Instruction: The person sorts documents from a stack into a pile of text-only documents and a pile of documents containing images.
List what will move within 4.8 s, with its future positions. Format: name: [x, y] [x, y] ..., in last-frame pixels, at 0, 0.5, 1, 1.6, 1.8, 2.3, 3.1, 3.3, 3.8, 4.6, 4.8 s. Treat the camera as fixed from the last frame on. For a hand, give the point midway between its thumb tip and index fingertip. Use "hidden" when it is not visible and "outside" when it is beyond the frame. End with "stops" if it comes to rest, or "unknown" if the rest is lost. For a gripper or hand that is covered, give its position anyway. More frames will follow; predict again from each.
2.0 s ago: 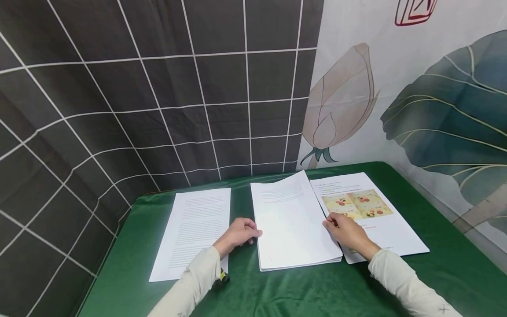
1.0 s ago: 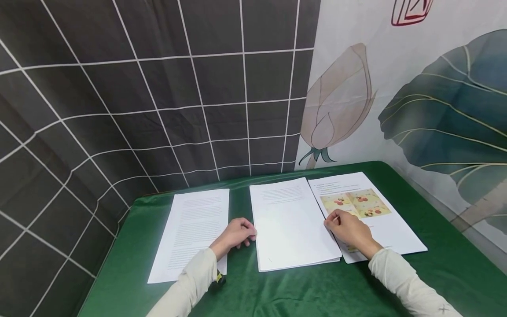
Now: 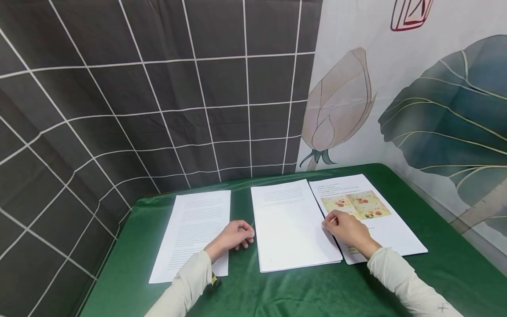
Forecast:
left hand: [255, 234] [251, 230] [223, 231] [199, 238] [193, 239] [180, 246] [164, 252] stops
right hand: [329, 226] [304, 220] [268, 223] [241, 232] [238, 233] [233, 238] [232, 247] stops

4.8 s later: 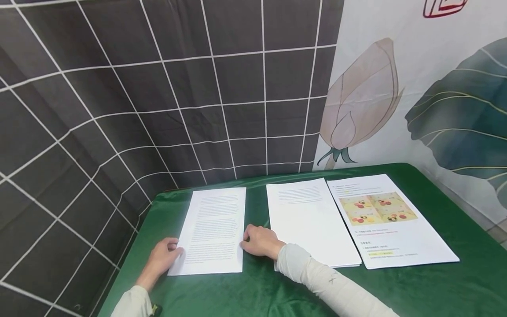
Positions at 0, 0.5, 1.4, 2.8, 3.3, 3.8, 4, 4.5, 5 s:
sheet full of printed text: [213, 229] [212, 228] [212, 228] [213, 227] [215, 226] [218, 223] [218, 222] [224, 219] [230, 217]
left hand: [179, 247] [178, 245] [179, 246] [182, 243] [184, 244] [187, 240] [188, 240] [193, 238] [199, 235]
right hand: [246, 244] [246, 242] [243, 239] [247, 240] [249, 238] [251, 235] [251, 235] [258, 231] [264, 228]

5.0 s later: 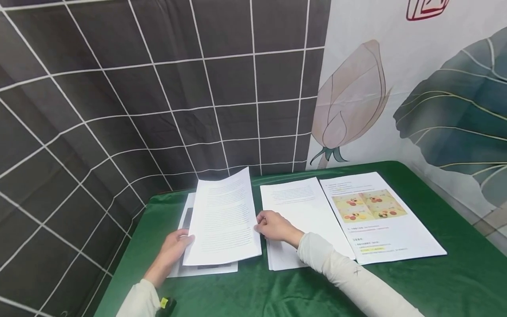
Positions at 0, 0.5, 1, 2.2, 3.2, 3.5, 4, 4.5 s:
sheet full of printed text: [224, 217] [233, 216] [239, 214] [258, 209] [273, 210] [275, 211] [279, 214] [283, 215]
left hand: [193, 237] [202, 235] [210, 234] [229, 228] [244, 228] [246, 230] [251, 234] [254, 234]
right hand: [259, 228] [268, 227] [276, 225] [297, 223] [312, 224] [314, 225] [319, 227] [322, 228]

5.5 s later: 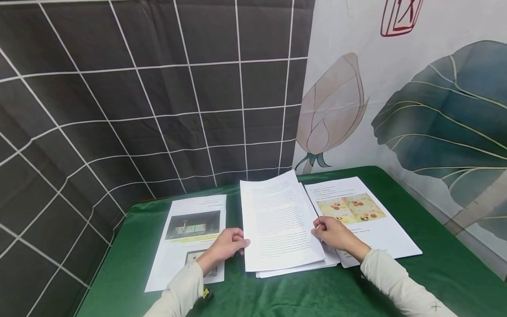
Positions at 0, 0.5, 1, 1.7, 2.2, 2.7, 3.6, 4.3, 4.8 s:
sheet full of printed text: [278, 222] [282, 224] [286, 226] stops
left hand: [250, 243] [255, 244] [258, 247] [257, 248] [257, 248] [257, 248] [254, 243] [247, 238] [239, 240]
right hand: [317, 231] [320, 232] [324, 232] [325, 233] [326, 235] [328, 234] [323, 228] [312, 224] [301, 225]

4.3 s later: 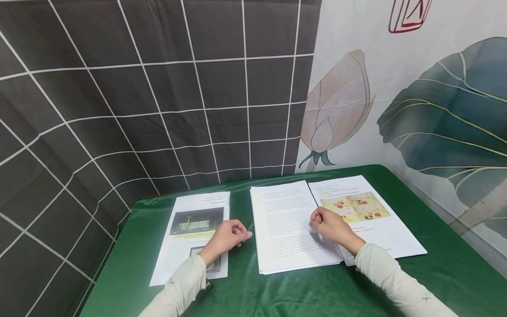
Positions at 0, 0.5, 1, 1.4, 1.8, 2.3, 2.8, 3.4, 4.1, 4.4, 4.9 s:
left hand: [251, 235] [242, 237] [237, 238] [230, 240] [218, 245] [198, 253] [187, 259] [171, 264] [161, 270] [160, 268] [157, 265]
right hand: [316, 222] [304, 223] [287, 224] [276, 227] [267, 231] [257, 235] [245, 240] [237, 249] [235, 250] [233, 250] [230, 251]

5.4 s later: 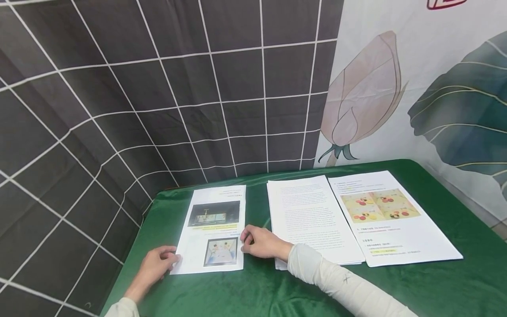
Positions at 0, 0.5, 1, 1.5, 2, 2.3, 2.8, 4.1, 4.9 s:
sheet with two photos and yellow highlighting: [213, 227] [215, 229] [216, 229] [216, 227] [222, 219] [229, 217] [242, 214] [281, 208] [304, 207]
left hand: [179, 255] [180, 252] [182, 255] [182, 254] [189, 250] [198, 249] [212, 245] [252, 237] [275, 233]
right hand: [245, 246] [248, 241] [248, 248] [251, 248] [261, 239] [271, 237] [285, 235] [326, 233] [351, 235]

